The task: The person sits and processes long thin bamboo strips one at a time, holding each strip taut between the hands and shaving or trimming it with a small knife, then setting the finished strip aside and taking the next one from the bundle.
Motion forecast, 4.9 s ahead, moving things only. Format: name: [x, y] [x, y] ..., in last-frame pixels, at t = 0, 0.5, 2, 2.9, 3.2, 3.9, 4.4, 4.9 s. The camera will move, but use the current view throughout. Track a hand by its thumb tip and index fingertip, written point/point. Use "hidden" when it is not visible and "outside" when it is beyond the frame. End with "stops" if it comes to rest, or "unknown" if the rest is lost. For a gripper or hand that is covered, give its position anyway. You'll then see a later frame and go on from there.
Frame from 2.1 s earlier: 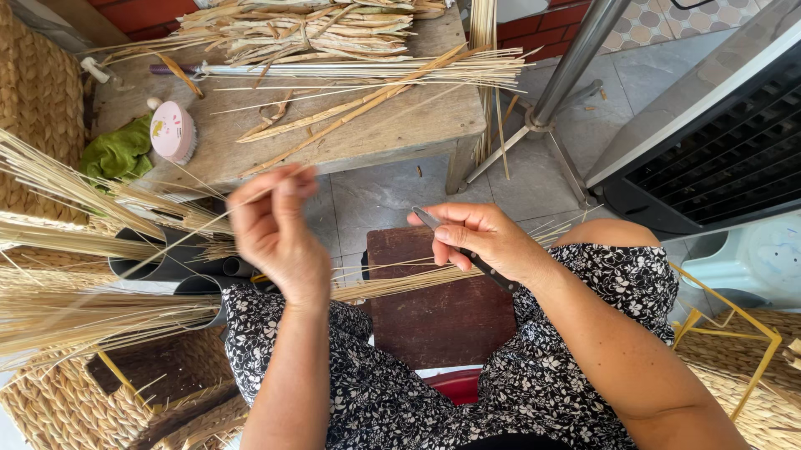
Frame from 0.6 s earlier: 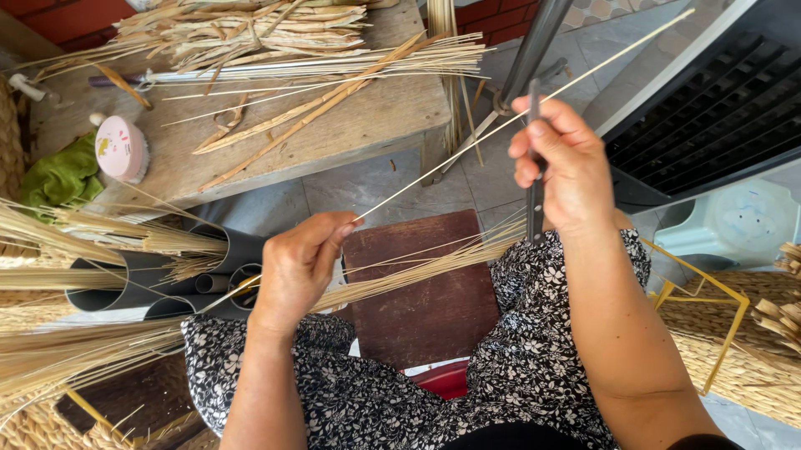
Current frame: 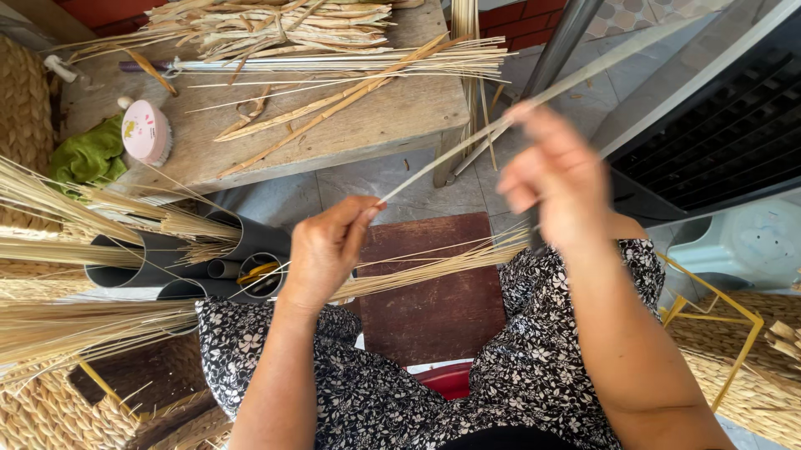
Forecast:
small black-handled knife: [536, 206] [547, 171] [550, 171] [536, 177] [542, 174] [577, 162] [465, 211] [573, 157]
long thin bamboo strip: [463, 145] [468, 160] [463, 165] [364, 220] [348, 223] [308, 216] [350, 227] [325, 221]
left hand: [375, 209]/[379, 206] [369, 221]/[370, 217] [343, 235]/[355, 232] [346, 233]/[353, 230] [337, 234]/[344, 231] [301, 219]/[310, 217] [356, 228]/[360, 225] [323, 227]/[329, 226]
right hand: [530, 156]/[523, 121] [548, 135]/[537, 119] [549, 135]/[537, 110] [536, 140]/[522, 120] [542, 134]/[528, 114] [598, 112]/[596, 82] [447, 184]/[431, 169] [585, 117]/[581, 84]

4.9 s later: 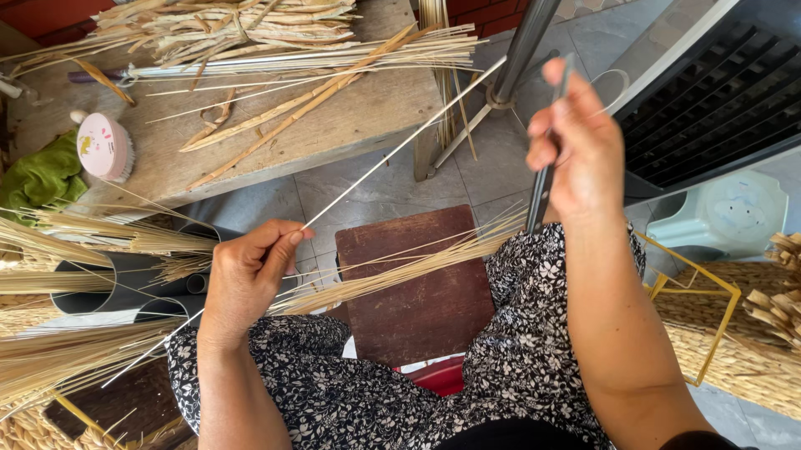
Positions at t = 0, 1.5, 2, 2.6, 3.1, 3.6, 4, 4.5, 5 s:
small black-handled knife: [549, 144] [447, 217] [455, 227] [504, 208] [502, 172] [498, 174] [538, 156] [477, 195] [505, 140]
long thin bamboo strip: [304, 228] [325, 243] [310, 239] [309, 248] [351, 195] [355, 206] [314, 202] [317, 221] [414, 120]
left hand: [302, 234]/[309, 232] [373, 217]/[381, 202] [380, 199]/[387, 202] [357, 194]/[367, 192] [358, 211]/[361, 208] [355, 217]/[357, 217] [324, 201]/[327, 194] [375, 197]/[375, 189] [316, 191]/[315, 181]
right hand: [559, 103]/[553, 69] [434, 199]/[422, 183] [441, 208]/[427, 192] [482, 158]/[469, 118] [487, 135]/[477, 107] [490, 140]/[479, 123] [533, 116]/[522, 104] [458, 165]/[444, 144] [506, 87]/[499, 66]

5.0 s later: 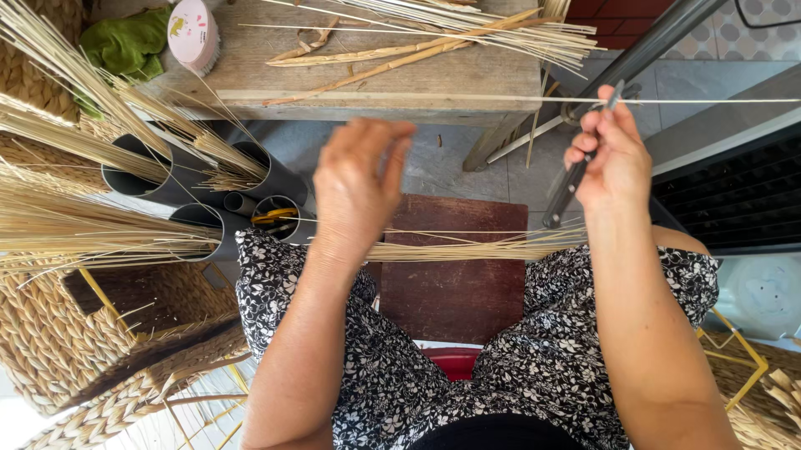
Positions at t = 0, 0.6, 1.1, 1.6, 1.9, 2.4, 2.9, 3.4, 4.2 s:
small black-handled knife: [584, 155] [518, 138] [636, 145] [608, 137] [626, 133] [611, 141] [598, 148] [617, 153] [480, 177]
long thin bamboo strip: [563, 99] [490, 34] stops
long thin bamboo strip: hidden hidden hidden hidden hidden hidden [398, 232] [355, 173] [480, 135]
left hand: [404, 145]/[407, 135] [439, 194]/[433, 181] [434, 204]/[439, 192] [502, 159]/[500, 130] [551, 181]/[568, 154] [448, 199]/[443, 199] [437, 230]/[431, 226] [382, 178]/[377, 175] [434, 171]/[437, 166]
right hand: [607, 102]/[607, 80] [501, 83]/[490, 84] [668, 92]/[662, 91] [637, 96]/[622, 84] [661, 86]/[648, 77] unknown

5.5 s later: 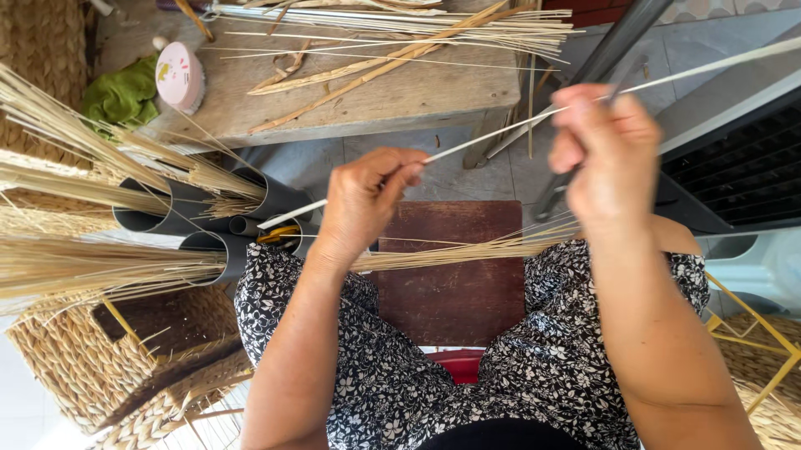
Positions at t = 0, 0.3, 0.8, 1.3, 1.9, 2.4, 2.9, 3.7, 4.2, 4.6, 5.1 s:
small black-handled knife: [586, 144] [712, 117] [473, 180] [437, 207] [526, 179] [504, 232] [500, 232] [501, 235] [500, 236] [501, 238] [492, 244]
long thin bamboo strip: [532, 120] [548, 107] [545, 110] [408, 147] [447, 167] [469, 178] [470, 179] [467, 180] [467, 181] [467, 182] [460, 188]
left hand: [415, 168]/[419, 160] [349, 165]/[348, 159] [429, 167]/[426, 130] [418, 155]/[420, 129] [451, 171]/[450, 153] [465, 182]/[470, 166] [464, 186]/[470, 164] [450, 195]/[469, 161] [456, 188]/[468, 163] [465, 191]/[469, 166] [465, 190]/[460, 172]
right hand: [584, 101]/[578, 100] [748, 60]/[740, 63] [451, 174]/[447, 166] [434, 218]/[422, 186] [513, 173]/[517, 137] [512, 207]/[489, 169] [504, 205]/[486, 176] [502, 205]/[482, 177] [503, 206]/[482, 177] [502, 209]/[481, 179] [495, 216]/[474, 185]

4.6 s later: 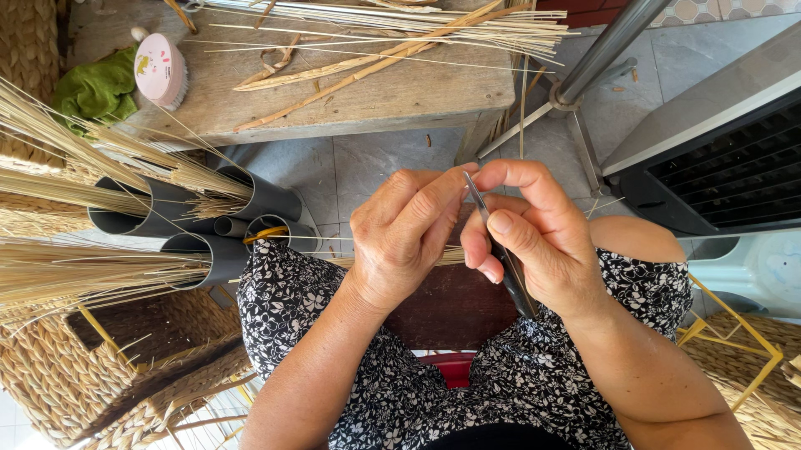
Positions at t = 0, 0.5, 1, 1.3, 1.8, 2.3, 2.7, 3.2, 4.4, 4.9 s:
left hand: [461, 195]/[467, 170] [462, 194]/[457, 176] [468, 197]/[456, 181] [466, 197]/[457, 182] [462, 193]/[459, 182] [462, 194]/[453, 184] [459, 195]/[454, 185] [465, 193]/[455, 183] [468, 195]/[455, 191] [464, 194]/[456, 190]

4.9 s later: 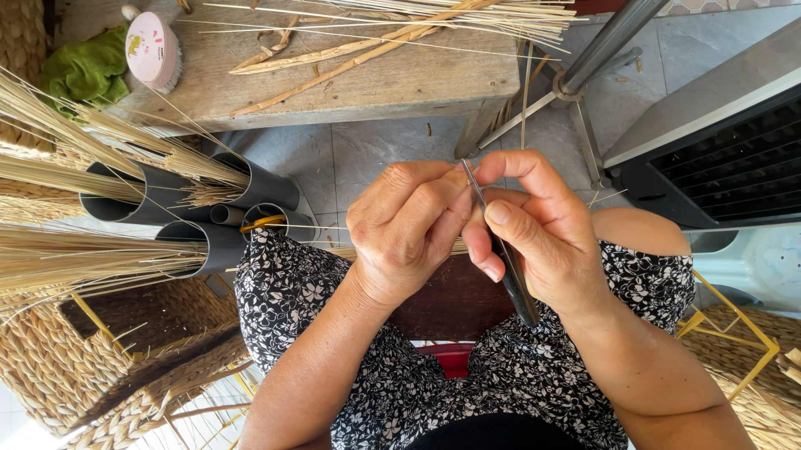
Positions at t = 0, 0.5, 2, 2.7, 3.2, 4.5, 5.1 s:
long thin bamboo strip: [469, 183] [472, 180] [476, 185] [473, 183] [476, 182] [478, 178] [520, 174]
left hand: [469, 184]/[460, 179] [470, 184]/[464, 175] [471, 184]/[458, 180] [471, 189]/[460, 183] [477, 190]/[465, 181] [470, 186]/[463, 173] [441, 263]/[435, 271]
right hand: [500, 205]/[481, 177] [501, 201]/[483, 175] [506, 191]/[485, 177] [503, 193]/[485, 176] [504, 190]/[486, 175] [495, 186]/[483, 176] [625, 356]/[630, 334]

